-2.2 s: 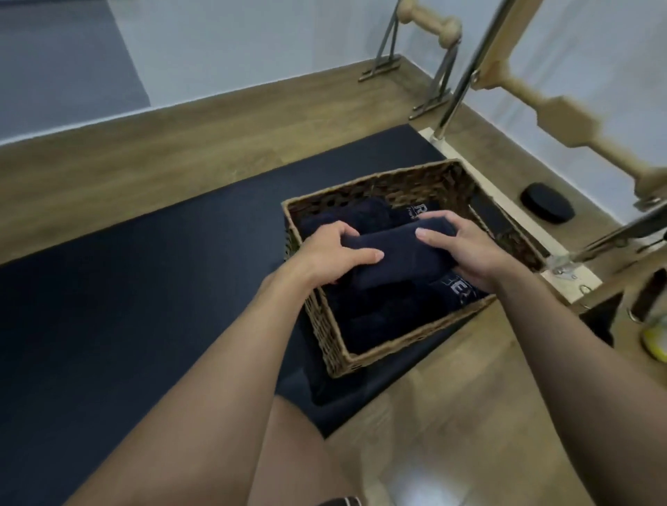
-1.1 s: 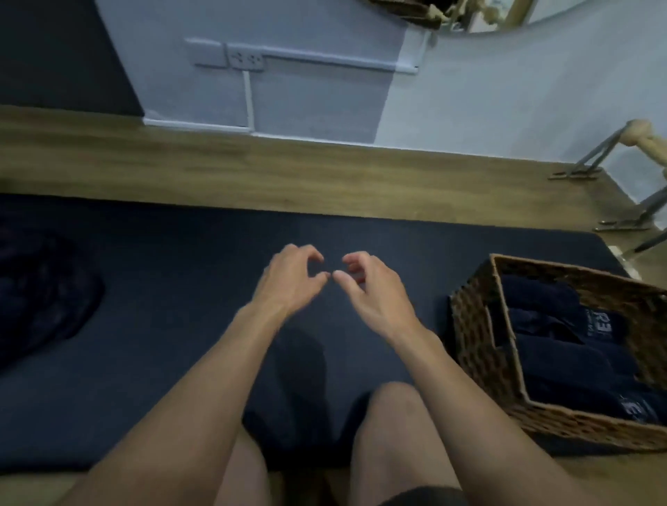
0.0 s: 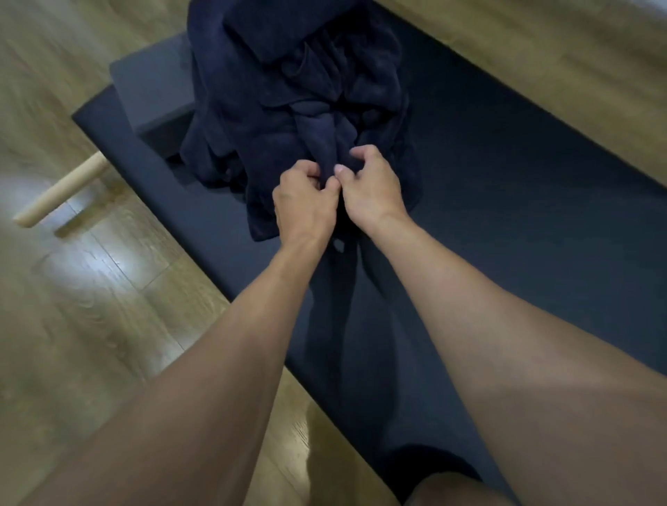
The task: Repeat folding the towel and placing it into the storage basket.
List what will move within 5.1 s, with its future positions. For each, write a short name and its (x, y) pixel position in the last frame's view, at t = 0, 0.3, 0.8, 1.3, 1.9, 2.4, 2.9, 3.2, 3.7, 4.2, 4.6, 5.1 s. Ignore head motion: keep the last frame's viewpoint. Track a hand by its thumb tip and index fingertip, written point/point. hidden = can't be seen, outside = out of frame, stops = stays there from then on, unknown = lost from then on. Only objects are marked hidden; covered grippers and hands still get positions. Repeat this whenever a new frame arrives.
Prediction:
navy towel with white logo: (302, 99) (290, 84) outside hidden hidden hidden hidden hidden outside hidden hidden outside
left hand: (332, 173)/(328, 174) (413, 41)/(417, 72) unknown
right hand: (339, 164)/(350, 148) (430, 68)/(418, 52) unknown

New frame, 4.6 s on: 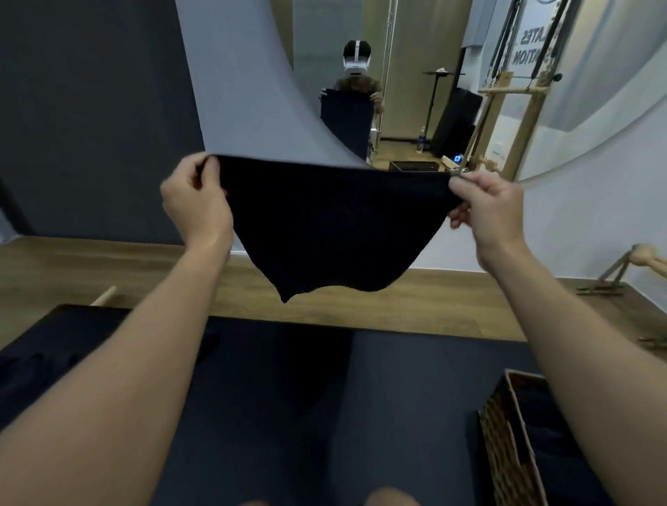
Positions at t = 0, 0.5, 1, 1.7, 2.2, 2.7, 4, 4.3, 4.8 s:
navy towel with white logo: (333, 224) (341, 417) (338, 392) (333, 396) (332, 388) (330, 384) (332, 363) (318, 385) (317, 385)
left hand: (208, 161)/(221, 155) (242, 355)/(248, 352) (281, 329)/(280, 329) (284, 331)/(283, 331) (284, 395)/(274, 410) (271, 422)/(267, 413) (292, 341)/(282, 339) (297, 364)/(281, 359) (289, 424)/(284, 411)
right hand: (452, 182)/(447, 186) (433, 361)/(440, 383) (395, 329)/(395, 334) (377, 335)/(381, 337) (392, 402)/(402, 421) (397, 420)/(399, 413) (374, 347)/(377, 347) (344, 430)/(353, 427) (347, 427)/(340, 417)

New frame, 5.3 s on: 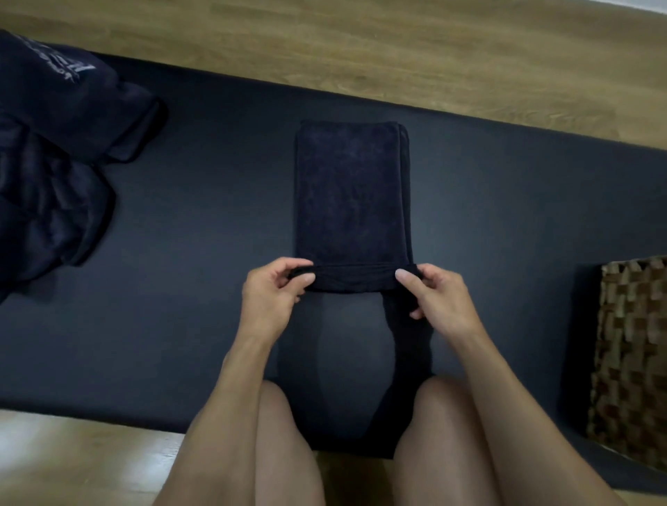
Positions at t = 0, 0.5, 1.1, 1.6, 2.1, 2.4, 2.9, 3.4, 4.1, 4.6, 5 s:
navy towel with white logo: (351, 209) (350, 209) (350, 202) (351, 192) (353, 180) (353, 175) (353, 206) (354, 207) (356, 207) (356, 198) (358, 167)
left hand: (309, 277)/(313, 264) (303, 270)/(311, 272) (298, 266)/(309, 253) (305, 262)/(307, 242) (303, 200)/(309, 190) (313, 232)/(311, 208) (305, 244)/(314, 224) (304, 258)/(307, 223) (301, 217)/(310, 200) (307, 229)/(307, 192) (326, 179)/(319, 157)
right hand: (398, 271)/(399, 282) (399, 273)/(390, 275) (397, 267)/(390, 259) (394, 263)/(393, 241) (394, 211)/(390, 197) (389, 219)/(390, 206) (392, 229)/(390, 220) (390, 261)/(391, 232) (395, 220)/(398, 220) (384, 233)/(397, 198) (379, 181)/(387, 170)

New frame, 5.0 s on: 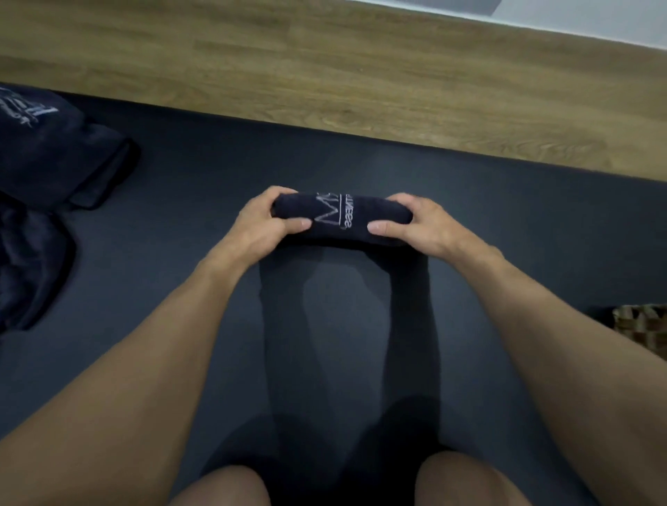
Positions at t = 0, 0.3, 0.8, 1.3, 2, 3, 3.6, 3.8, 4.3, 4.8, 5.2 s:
navy towel with white logo: (342, 218) (365, 253) hidden hidden outside outside hidden hidden hidden hidden hidden
navy towel with white logo: (60, 149) (60, 149) (60, 149) (60, 149) (60, 149) (60, 149) (60, 149) (60, 149) (35, 134) (9, 130) (103, 136)
left hand: (310, 224)/(303, 200) (310, 201)/(306, 211) outside/(556, 278) outside outside outside outside outside (0, 184)/outside outside unknown
right hand: (368, 226)/(376, 211) (410, 210)/(404, 236) outside unknown

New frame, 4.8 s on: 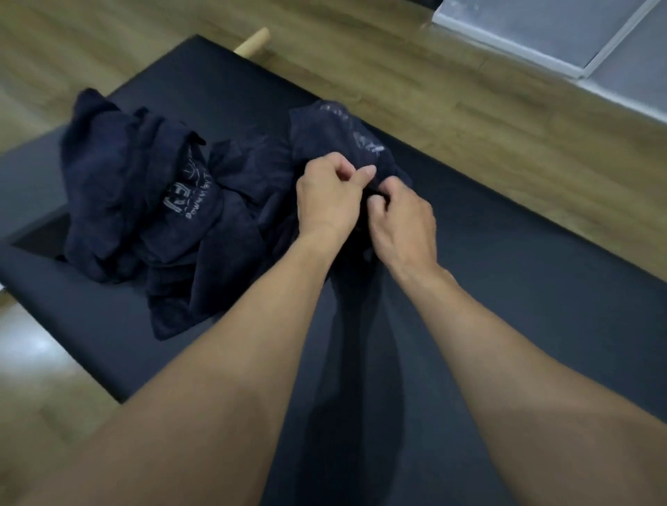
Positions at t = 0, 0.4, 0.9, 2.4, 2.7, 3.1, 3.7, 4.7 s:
navy towel with white logo: (344, 151) (555, 253) hidden hidden hidden outside (523, 470) (535, 427)

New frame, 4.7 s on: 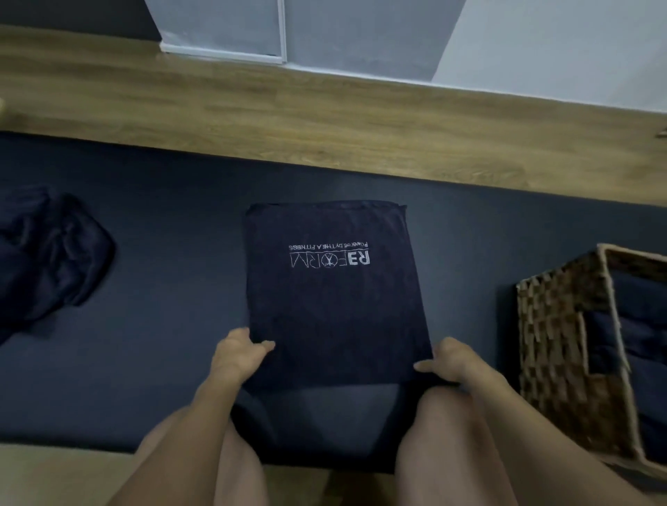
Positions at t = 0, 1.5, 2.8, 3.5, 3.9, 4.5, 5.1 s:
navy towel with white logo: (333, 295) (328, 242) (313, 257) (311, 257) (310, 252) (310, 252) (310, 241)
left hand: (271, 342)/(262, 343) (256, 203)/(252, 203) (286, 279)/(265, 277) (268, 337)/(281, 307) (271, 302)/(271, 298) (277, 314)/(284, 302) (271, 273)/(273, 268)
right hand: (412, 365)/(435, 369) (385, 203)/(388, 201) (344, 311)/(348, 310) (356, 336)/(346, 312) (346, 299)/(363, 316) (345, 330)/(336, 304) (341, 278)/(337, 275)

